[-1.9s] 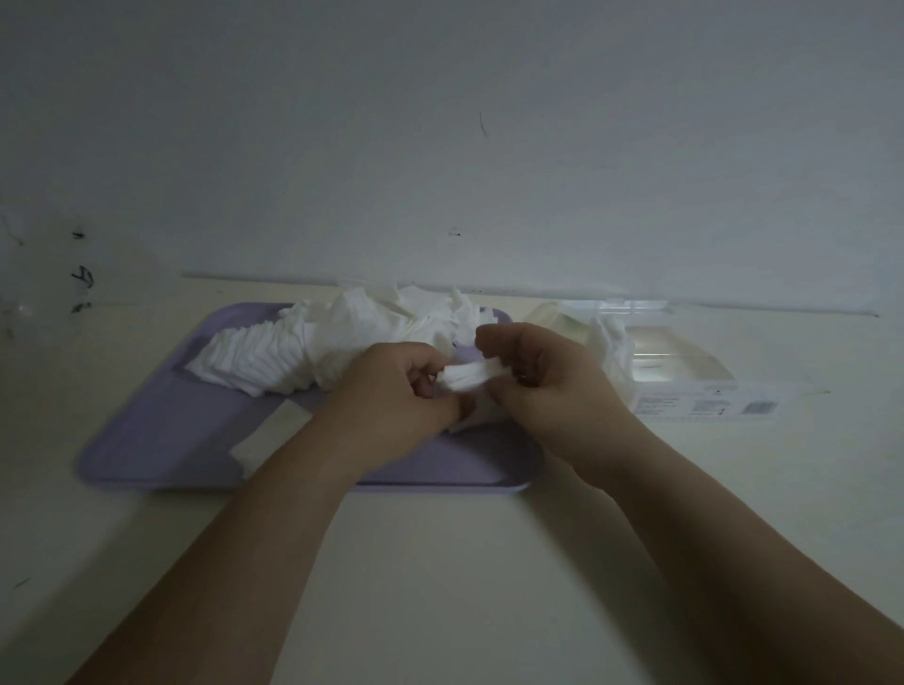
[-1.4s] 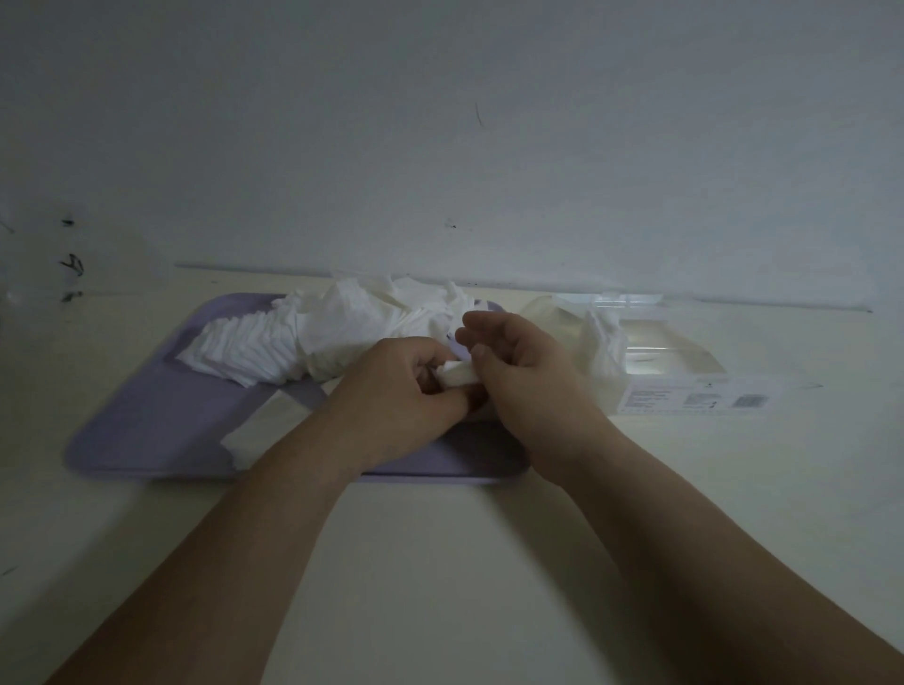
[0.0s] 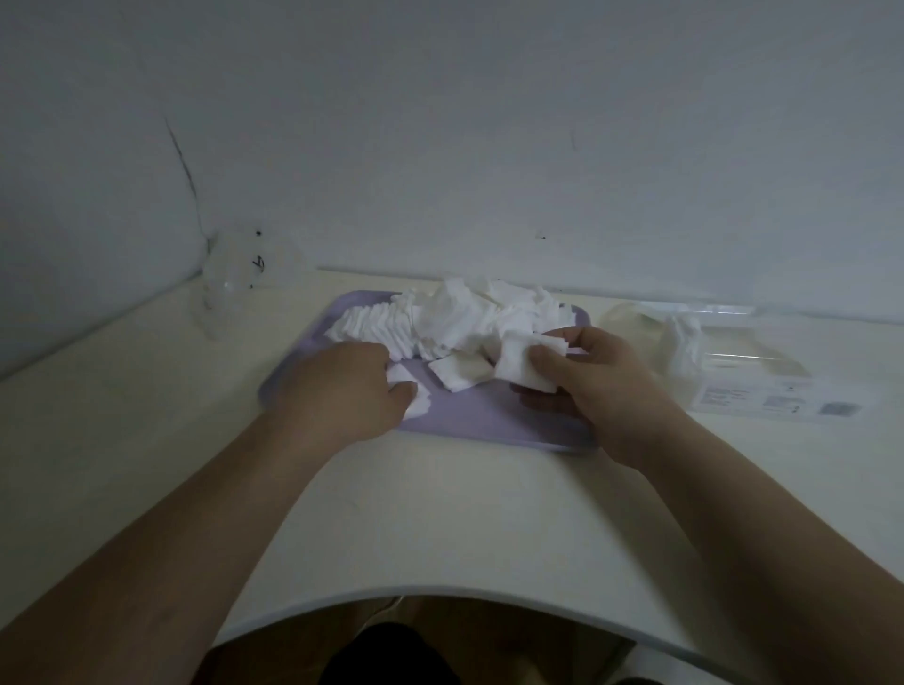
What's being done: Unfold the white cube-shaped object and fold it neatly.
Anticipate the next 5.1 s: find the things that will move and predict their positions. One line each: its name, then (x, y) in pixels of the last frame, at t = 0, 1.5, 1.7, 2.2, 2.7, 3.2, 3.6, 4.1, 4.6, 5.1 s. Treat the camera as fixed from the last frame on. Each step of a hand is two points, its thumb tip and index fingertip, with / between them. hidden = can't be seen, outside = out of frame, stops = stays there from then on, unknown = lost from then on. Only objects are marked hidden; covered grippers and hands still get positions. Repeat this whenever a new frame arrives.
stack of white cotton pads: (530, 360) (552, 338) (554, 339) (547, 337) (551, 333) (548, 340) (550, 345) (550, 333) (556, 334) (559, 342)
white cotton pad: (407, 391) (531, 337) (533, 342) (529, 330) (504, 292) (536, 340) (538, 345) hidden hidden hidden
left hand: (407, 380)/(385, 380) (521, 324)/(527, 314) (525, 328)/(531, 317) (528, 327)/(532, 319) (483, 281)/(484, 276) (542, 327)/(530, 317) (541, 333)/(528, 322) (548, 355)/(545, 331) (544, 345)/(534, 314) (535, 347)/(531, 342)
right hand: (532, 350)/(535, 352) (549, 349)/(537, 346) (554, 353)/(537, 352) (546, 360)/(531, 343) (559, 361)/(555, 314) (546, 375)/(540, 345) (547, 373)/(544, 351) (554, 361)/(546, 327) (583, 317)/(551, 317) (554, 338)/(541, 321)

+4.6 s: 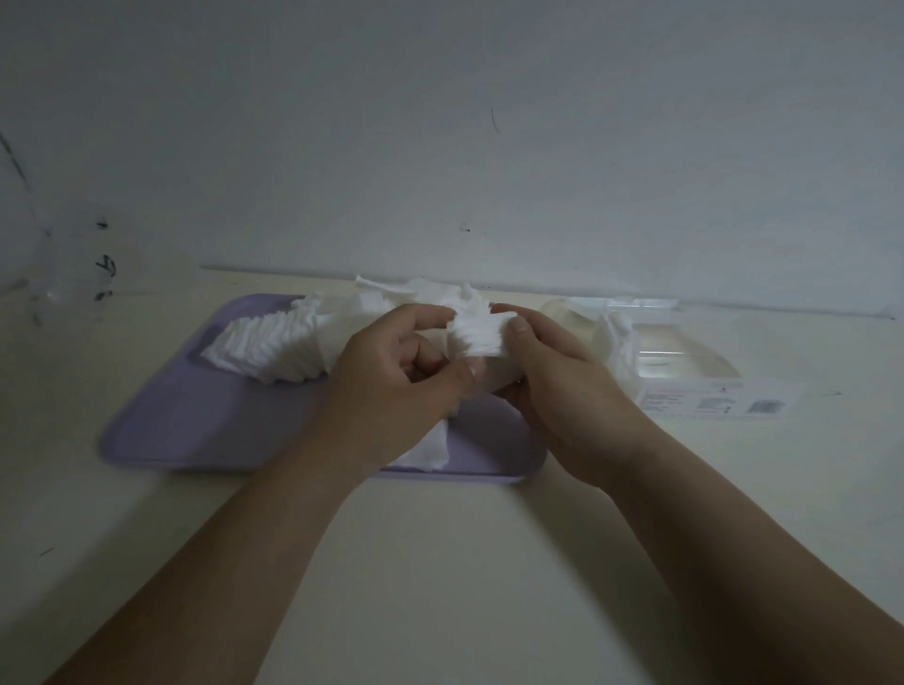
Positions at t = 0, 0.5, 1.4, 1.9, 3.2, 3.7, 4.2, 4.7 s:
stack of white cotton pads: (483, 346) (487, 355) (538, 310) (699, 309) (631, 343) stops
white cotton pad bundle: (440, 399) (440, 399) (440, 399) (440, 399) hidden (428, 388) (454, 362) (469, 357)
left hand: (471, 360)/(457, 324) (461, 363)/(455, 358) (503, 296)/(497, 297) (649, 346)/(630, 314) (538, 342)/(567, 321) (421, 384)/(385, 413) (437, 375)/(442, 351) (440, 362)/(446, 348)
right hand: (512, 324)/(478, 325) (481, 352)/(466, 330) (546, 311)/(534, 316) (692, 298)/(707, 323) (674, 325)/(643, 274) (442, 384)/(450, 380) (448, 379)/(443, 357) (473, 348)/(465, 322)

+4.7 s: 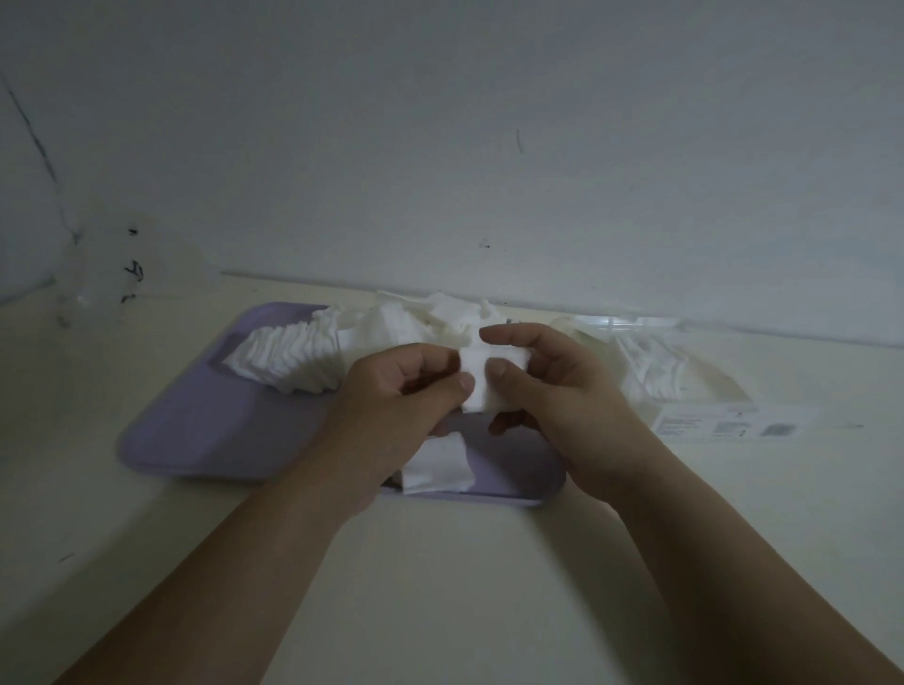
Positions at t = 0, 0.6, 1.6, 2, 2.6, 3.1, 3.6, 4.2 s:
white cotton pad: (436, 465) (436, 465) (436, 465) (436, 465) (436, 465) (436, 465) (437, 462) (438, 442)
left hand: (463, 381)/(469, 367) (446, 353)/(449, 356) (461, 375)/(463, 339) (446, 369)/(479, 359) (445, 378)/(466, 367) (442, 372)/(446, 349) (452, 475)/(432, 452) (465, 404)/(436, 384)
right hand: (496, 368)/(489, 342) (498, 360)/(487, 341) (508, 372)/(475, 357) (507, 371)/(479, 342) (493, 366)/(492, 366) (491, 374)/(486, 357) (493, 377)/(499, 373) (498, 395)/(485, 367)

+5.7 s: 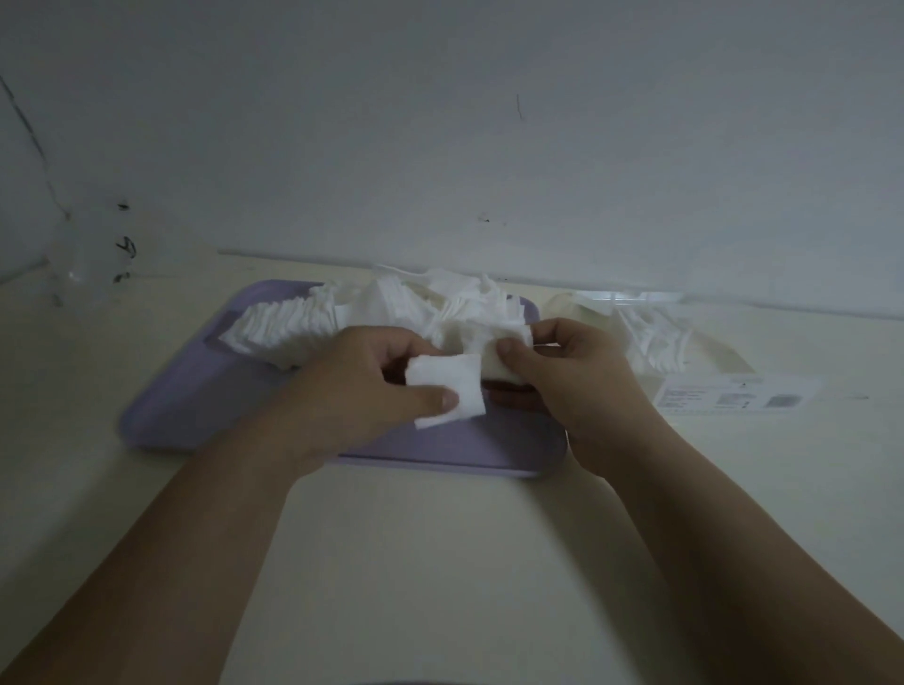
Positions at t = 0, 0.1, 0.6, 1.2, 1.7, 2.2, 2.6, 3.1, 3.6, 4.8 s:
white cotton pad bundle: (499, 352) (507, 347) (493, 351) (488, 357) (487, 353) (497, 349) (504, 340) (488, 338) (480, 342) (485, 353)
white cotton pad: (446, 388) (455, 357) (456, 362) (461, 352) (438, 340) (450, 359) (462, 362) stops
left hand: (455, 400)/(447, 371) (449, 359)/(453, 350) (444, 352)/(451, 336) (447, 340)/(435, 336) (431, 340)/(427, 292) (451, 369)/(437, 346) (458, 381)/(449, 356) (454, 365)/(455, 341) (456, 363)/(453, 351) (457, 353)/(449, 288)
right hand: (503, 346)/(507, 354) (495, 345)/(500, 355) (483, 345)/(465, 360) (456, 401)/(459, 332) (474, 392)/(476, 321) (494, 346)/(485, 326) (509, 344)/(498, 330) (496, 352)/(478, 331) (502, 338)/(476, 333) (498, 335)/(478, 339)

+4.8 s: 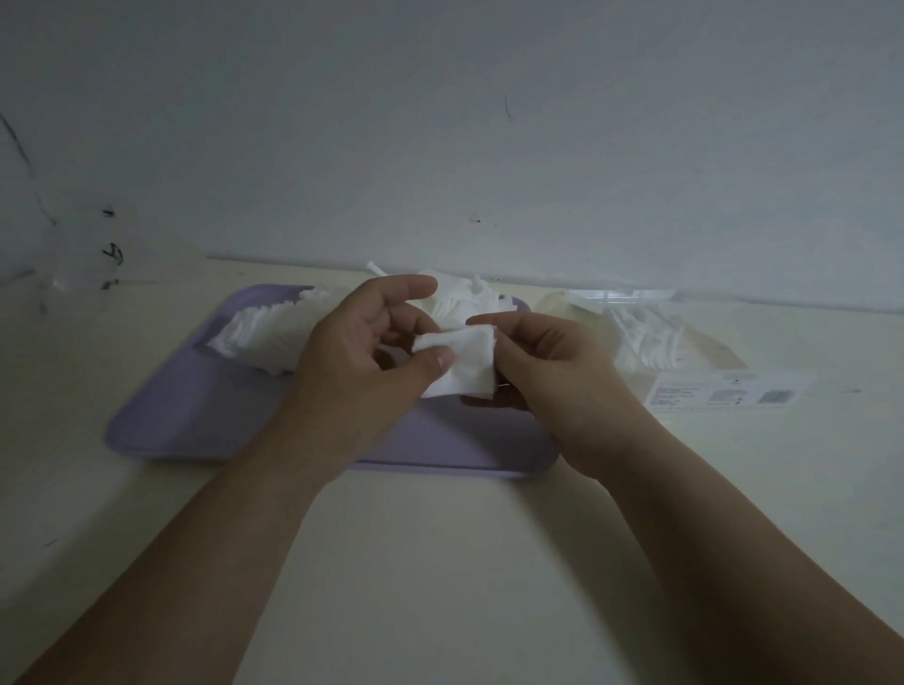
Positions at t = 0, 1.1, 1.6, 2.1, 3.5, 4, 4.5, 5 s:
white cotton pad bundle: (476, 354) (470, 345) (478, 351) (484, 344) (465, 364) (465, 369) (469, 361) (489, 337)
left hand: (447, 355)/(438, 290) (431, 340)/(428, 321) (416, 331)/(421, 331) (431, 347)/(429, 320) (441, 351)/(432, 330) (465, 398)/(473, 326) (492, 409)/(480, 302) (414, 316)/(420, 317)
right hand: (489, 336)/(468, 340) (474, 378)/(451, 329) (487, 384)/(465, 341) (488, 379)/(468, 335) (472, 361)/(467, 341) (452, 366)/(466, 324) (473, 346)/(461, 362) (493, 335)/(485, 334)

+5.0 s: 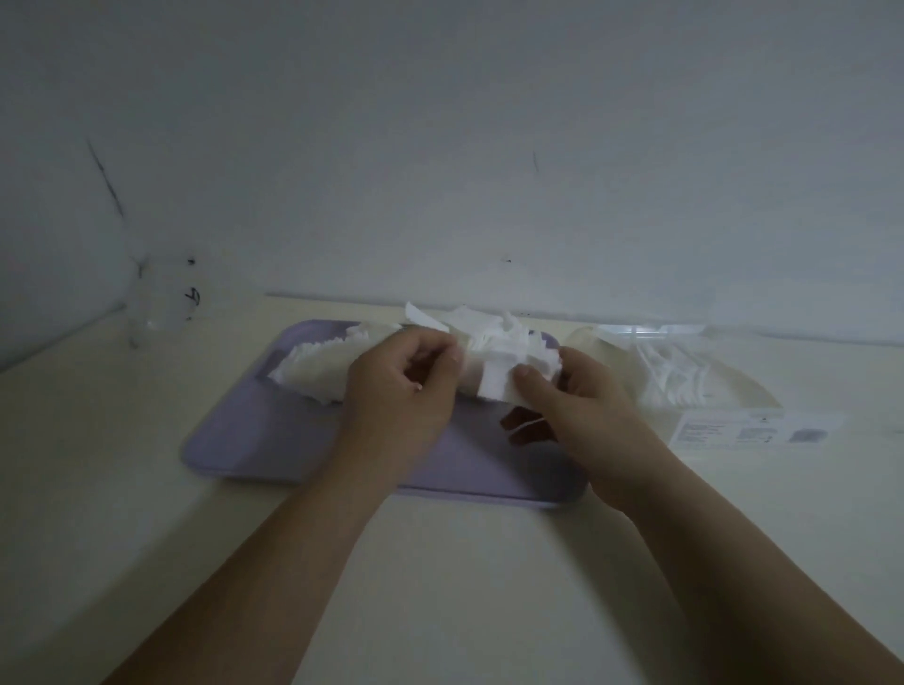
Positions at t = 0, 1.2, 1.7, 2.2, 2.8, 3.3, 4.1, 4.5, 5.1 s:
white cotton pad bundle: (518, 373) (513, 371) (527, 367) (554, 359) (566, 358) (532, 364) (519, 372) (503, 380) (520, 370)
white cotton pad: (429, 321) (500, 365) hidden hidden hidden hidden hidden hidden hidden
white cotton pad: hidden hidden hidden (479, 358) (494, 362) (503, 380) (505, 384) (498, 384) hidden
left hand: (451, 353)/(456, 355) (492, 352)/(475, 348) (432, 353)/(404, 350) (481, 364)/(468, 346) (490, 366)/(475, 360) (492, 380)/(483, 344) (490, 373)/(480, 326) (492, 372)/(471, 345) (486, 366)/(489, 396)
right hand: (523, 371)/(514, 370) (522, 365)/(496, 368) (528, 366)/(518, 358) (558, 358)/(553, 356) (568, 360)/(561, 359) (517, 369)/(507, 363) (514, 375)/(494, 380) (515, 359)/(489, 379) (513, 375)/(501, 357)

